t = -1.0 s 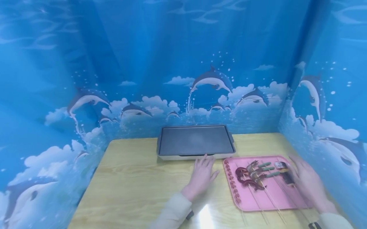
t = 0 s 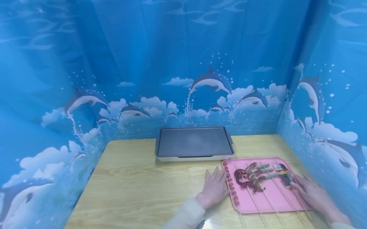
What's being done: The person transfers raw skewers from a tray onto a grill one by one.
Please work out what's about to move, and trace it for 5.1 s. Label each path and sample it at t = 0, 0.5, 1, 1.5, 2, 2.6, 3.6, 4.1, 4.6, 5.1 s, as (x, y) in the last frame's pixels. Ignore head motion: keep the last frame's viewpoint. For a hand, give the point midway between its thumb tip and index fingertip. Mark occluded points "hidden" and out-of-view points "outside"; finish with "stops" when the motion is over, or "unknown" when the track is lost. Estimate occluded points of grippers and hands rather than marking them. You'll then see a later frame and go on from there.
pink tray: (268, 185) (265, 185) (260, 186) (252, 185) (247, 186) (239, 187) (231, 187) (222, 187) (210, 188) (201, 188)
thin red meat skewer: (232, 186) (229, 187) (225, 187) (216, 187) (211, 188) (202, 187) (194, 187) (186, 188) (175, 188) (167, 189)
dark red octopus skewer: (243, 180) (240, 180) (236, 180) (228, 180) (223, 181) (215, 181) (208, 181) (199, 182) (189, 182) (181, 183)
shrimp skewer: (255, 177) (253, 178) (248, 178) (240, 178) (235, 178) (227, 179) (220, 179) (212, 180) (201, 180) (193, 180)
green vegetable skewer: (267, 171) (265, 172) (260, 172) (253, 172) (248, 172) (240, 173) (233, 173) (225, 174) (215, 174) (207, 174)
fish chunk skewer: (284, 176) (282, 176) (278, 176) (270, 176) (265, 176) (258, 177) (251, 179) (242, 179) (232, 179) (224, 179)
right hand: (293, 178) (290, 178) (285, 179) (278, 180) (272, 182) (266, 183) (261, 184) (253, 186) (242, 187) (233, 187)

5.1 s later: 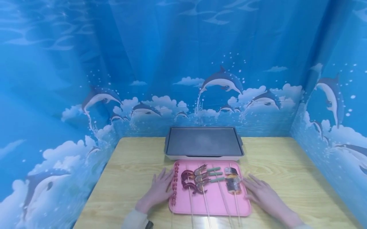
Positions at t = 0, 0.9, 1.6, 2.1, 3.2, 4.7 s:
thin red meat skewer: (175, 186) (174, 186) (175, 184) (175, 157) (172, 144) (172, 142)
left hand: (174, 180) (173, 217) (169, 217) (169, 185) (172, 160) (192, 202)

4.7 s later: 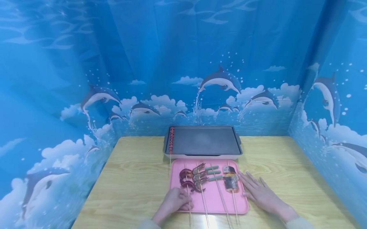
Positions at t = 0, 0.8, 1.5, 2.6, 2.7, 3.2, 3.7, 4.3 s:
dark red octopus skewer: (186, 179) (186, 159) (183, 139) stops
left hand: (191, 200) (188, 181) (185, 152) (180, 150) (181, 149) (197, 175) (203, 200) (205, 201)

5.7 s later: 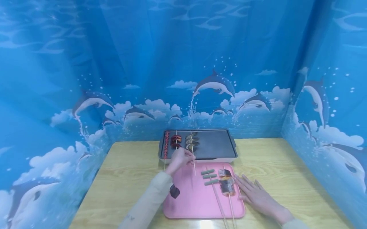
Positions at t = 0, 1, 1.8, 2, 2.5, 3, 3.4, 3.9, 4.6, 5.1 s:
green vegetable skewer: (210, 177) (210, 177) (210, 177) (210, 177) (210, 177) (210, 177) (210, 176) (210, 168) (206, 141) (205, 141)
left hand: (194, 159) (185, 148) (161, 169) (166, 178) unknown
right hand: (236, 188) (236, 188) (236, 188) (236, 188) (229, 181) (218, 200) (218, 203) (219, 198) (210, 162) (208, 158)

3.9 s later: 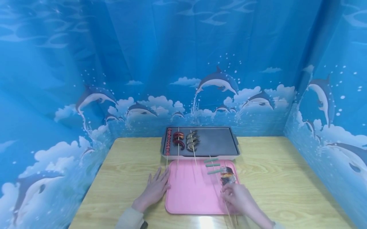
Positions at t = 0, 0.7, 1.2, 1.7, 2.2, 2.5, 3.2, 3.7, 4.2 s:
green vegetable skewer: (213, 165) (209, 139) stops
fish chunk skewer: (228, 177) (228, 177) (228, 177) (228, 177) (228, 177) (228, 179) (233, 178) (228, 150) (222, 142)
right hand: (221, 195) (212, 160) (210, 155) (218, 154) (230, 188) (231, 204) (237, 201) (232, 173) (225, 157)

